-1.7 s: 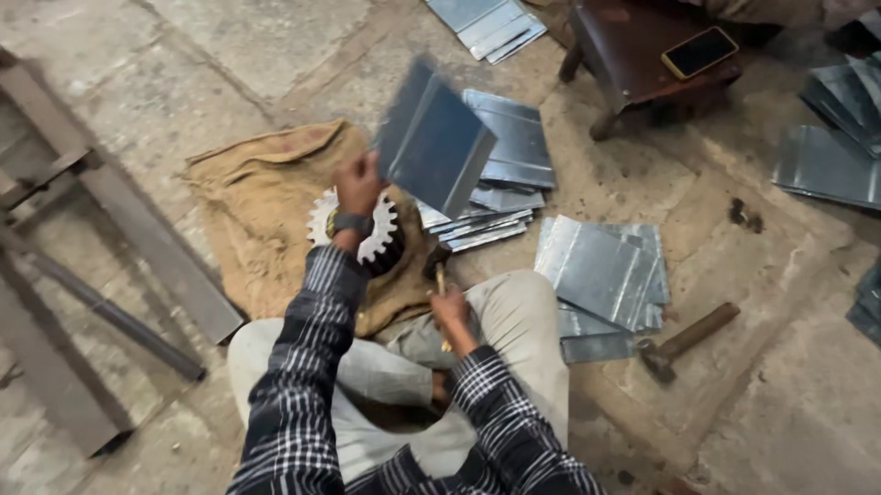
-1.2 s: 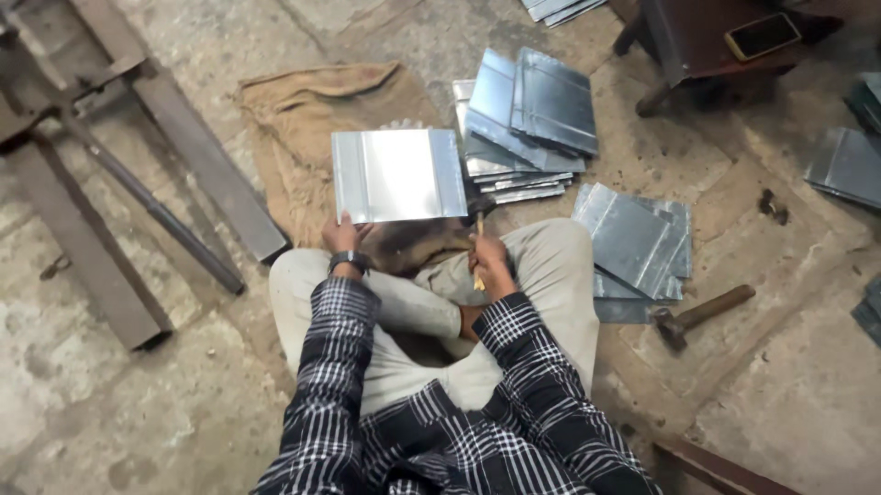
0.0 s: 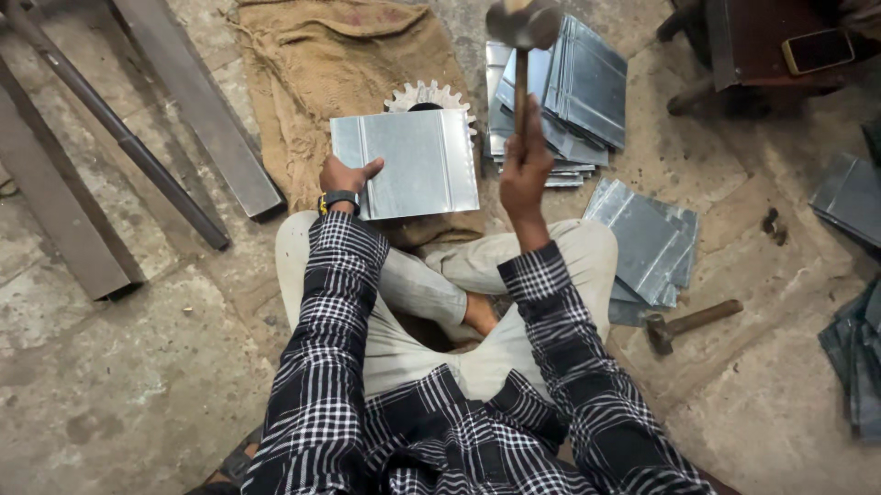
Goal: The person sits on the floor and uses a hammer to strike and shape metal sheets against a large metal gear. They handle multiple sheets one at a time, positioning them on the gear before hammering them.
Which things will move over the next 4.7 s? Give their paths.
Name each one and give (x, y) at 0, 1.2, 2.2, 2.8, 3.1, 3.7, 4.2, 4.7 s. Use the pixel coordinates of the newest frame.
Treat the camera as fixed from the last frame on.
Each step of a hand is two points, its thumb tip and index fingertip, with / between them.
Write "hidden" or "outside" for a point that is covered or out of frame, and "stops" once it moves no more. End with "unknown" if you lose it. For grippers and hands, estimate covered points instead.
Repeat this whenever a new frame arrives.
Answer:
wooden-handled hammer: (522, 85) (479, 132) (478, 130) (477, 134) (545, 84) (517, 106) (506, 118) (502, 137)
right hand: (517, 143)/(534, 108) (495, 147)/(506, 115) (494, 162)/(503, 128) (492, 155)/(501, 126) (513, 152)/(534, 118) (503, 163)/(519, 130) (503, 167)/(516, 132) (501, 172)/(517, 144)

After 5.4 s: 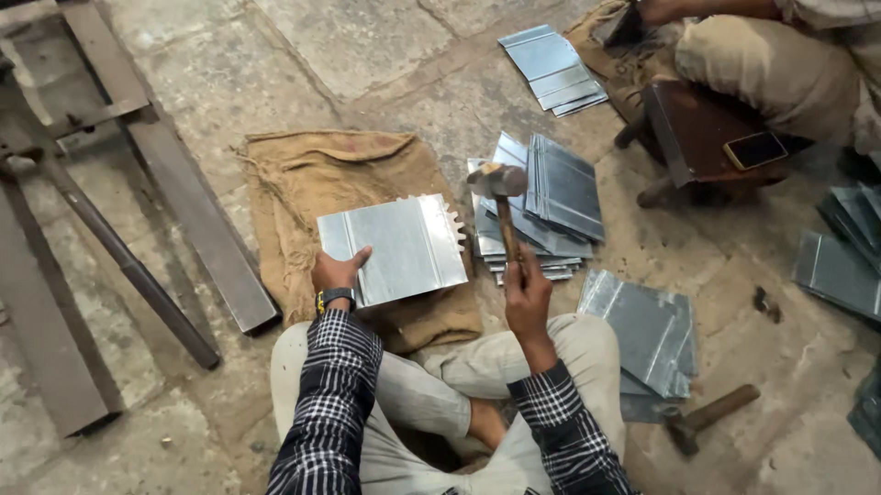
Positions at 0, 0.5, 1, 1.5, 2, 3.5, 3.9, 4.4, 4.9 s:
grooved galvanized metal sheet: (392, 252) (389, 247) (388, 244) (389, 242) (388, 240) (375, 223) stops
wooden-handled hammer: (507, 226) (503, 233) (502, 237) (501, 233) (499, 243) (509, 237) (490, 242) (486, 244) (480, 249)
left hand: (373, 249)/(334, 260) (370, 245)/(326, 253) (367, 245)/(329, 254) (366, 244)/(328, 255) (366, 240)/(325, 247) (359, 222)/(315, 226) stops
right hand: (500, 270)/(502, 252) (500, 276)/(500, 258) (498, 279)/(504, 262) (500, 279)/(503, 260) (499, 287)/(504, 268) (497, 282)/(506, 261) (491, 286)/(496, 269) stops

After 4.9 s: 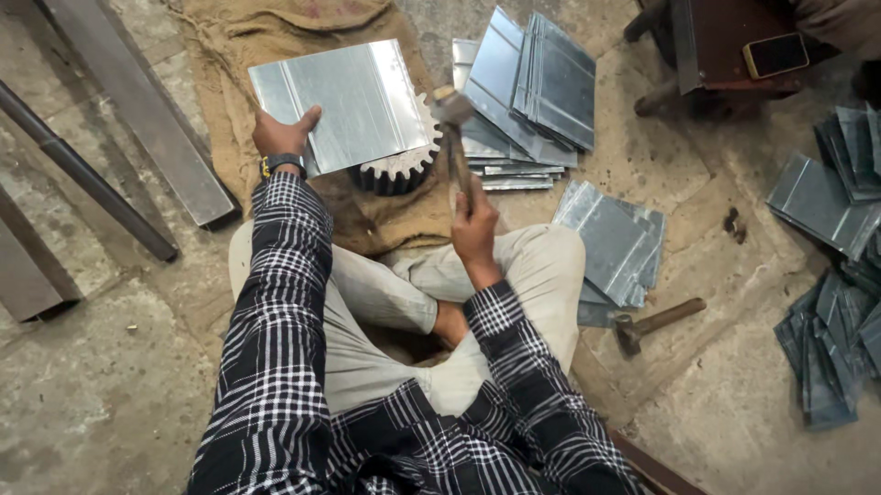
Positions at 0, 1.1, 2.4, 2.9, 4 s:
grooved galvanized metal sheet: (340, 107) (356, 130) (356, 135) (359, 155) (361, 158)
wooden-handled hammer: (458, 151) (471, 140) (442, 167) (475, 124) (464, 112)
left hand: (323, 105)/(273, 104) (339, 126)/(292, 122) (330, 143)/(281, 144) (332, 164)/(291, 168) (333, 170)/(291, 172)
right hand: (460, 191)/(471, 170) (467, 185)/(475, 167) (443, 189)/(453, 161) (464, 167)/(478, 136) (459, 158)/(466, 123)

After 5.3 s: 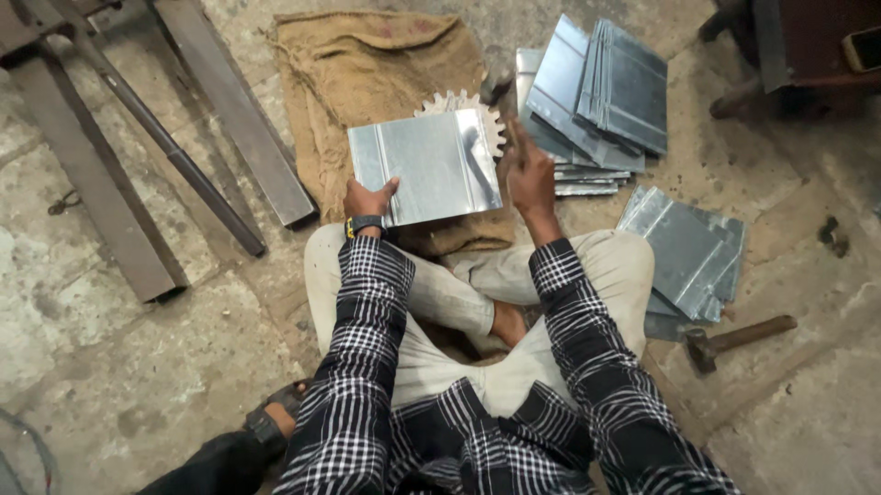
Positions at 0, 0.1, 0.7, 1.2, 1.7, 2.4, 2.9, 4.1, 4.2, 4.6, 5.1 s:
grooved galvanized metal sheet: (425, 168) (425, 169) (426, 167) (439, 159) (444, 165) (445, 180) stops
wooden-handled hammer: (509, 124) (513, 111) (496, 129) (538, 168) (492, 166) (511, 163) (510, 169) (507, 142) (514, 146) (728, 75) (513, 131)
left hand: (398, 176)/(358, 179) (400, 179)/(361, 181) (400, 176)/(361, 180) (417, 172)/(377, 178) (425, 178)/(381, 175) (431, 189)/(392, 180) (430, 189)/(391, 174) (430, 189)/(389, 186) (428, 188)/(381, 190) (428, 189)/(384, 190) (431, 184)/(396, 184)
right hand: (509, 152)/(511, 115) (511, 143)/(518, 106) (521, 150)/(525, 108) (528, 185)/(537, 156) (496, 197)/(496, 162) (506, 181)/(512, 187) (497, 185)/(507, 182) (514, 152)/(520, 173) (522, 155)/(528, 175) (615, 143)/(596, 138) (527, 153)/(528, 173)

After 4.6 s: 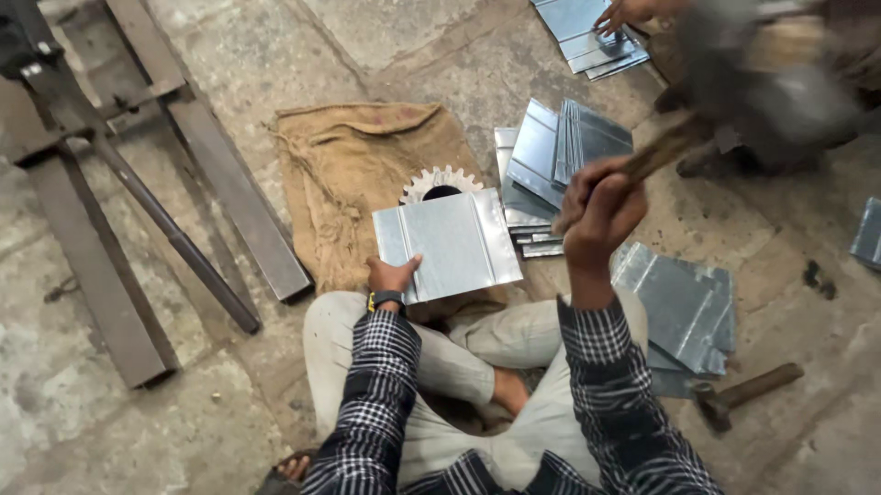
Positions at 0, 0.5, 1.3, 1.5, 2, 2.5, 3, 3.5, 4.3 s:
grooved galvanized metal sheet: (447, 246) (442, 244) (446, 239) (445, 240) (443, 239) (445, 237) (441, 228) (440, 223) (440, 219)
wooden-handled hammer: (681, 140) (497, 198) (533, 186) (637, 134) (504, 210) (524, 209) (676, 172) (524, 192) (565, 155)
left hand: (421, 255)/(378, 259) (423, 251)/(389, 253) (420, 244)/(386, 249) (419, 245)/(386, 248) (417, 245)/(384, 247) (417, 244)/(385, 246) (416, 235)/(383, 242) (416, 231)/(383, 237) (416, 225)/(379, 233)
right hand: (591, 203)/(573, 200) (512, 217)/(515, 235) (536, 215)/(536, 237) (592, 207)/(571, 215) (519, 236)/(518, 248) (524, 231)/(525, 240) (585, 236)/(566, 238) (532, 231)/(530, 247) (555, 222)/(543, 236)

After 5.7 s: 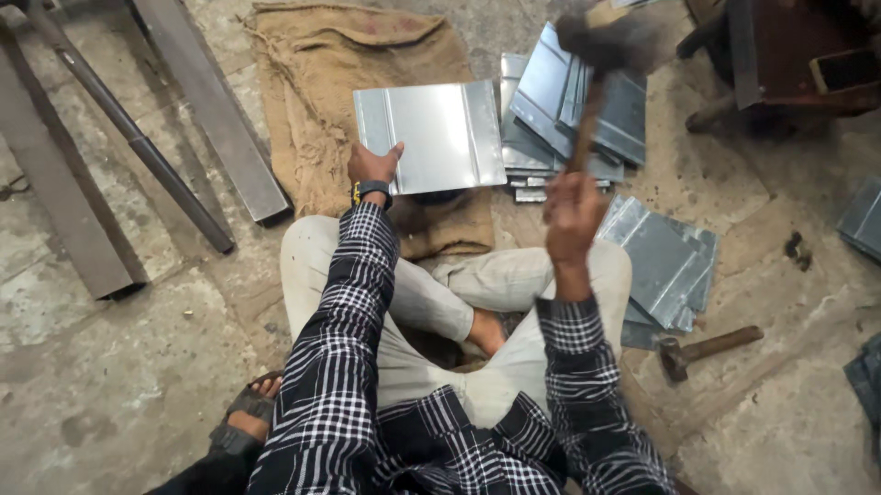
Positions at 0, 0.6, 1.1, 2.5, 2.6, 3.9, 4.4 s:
grooved galvanized metal sheet: (429, 138) (432, 134) (431, 128) (423, 116) (424, 113) stops
wooden-handled hammer: (591, 110) (505, 139) (513, 143) (528, 152) (491, 157) (524, 168) (609, 167)
left hand: (404, 142)/(364, 146) (406, 137)/(366, 142) (406, 134)/(365, 140) (399, 121)/(358, 126) (399, 117)/(358, 119) (402, 114)/(355, 116) (404, 110)/(354, 105)
right hand: (562, 174)/(546, 189) (521, 186)/(515, 202) (518, 186)/(520, 197) (524, 184)/(524, 183) (513, 188)/(513, 197) (514, 200)/(520, 211) (557, 205)/(546, 204)

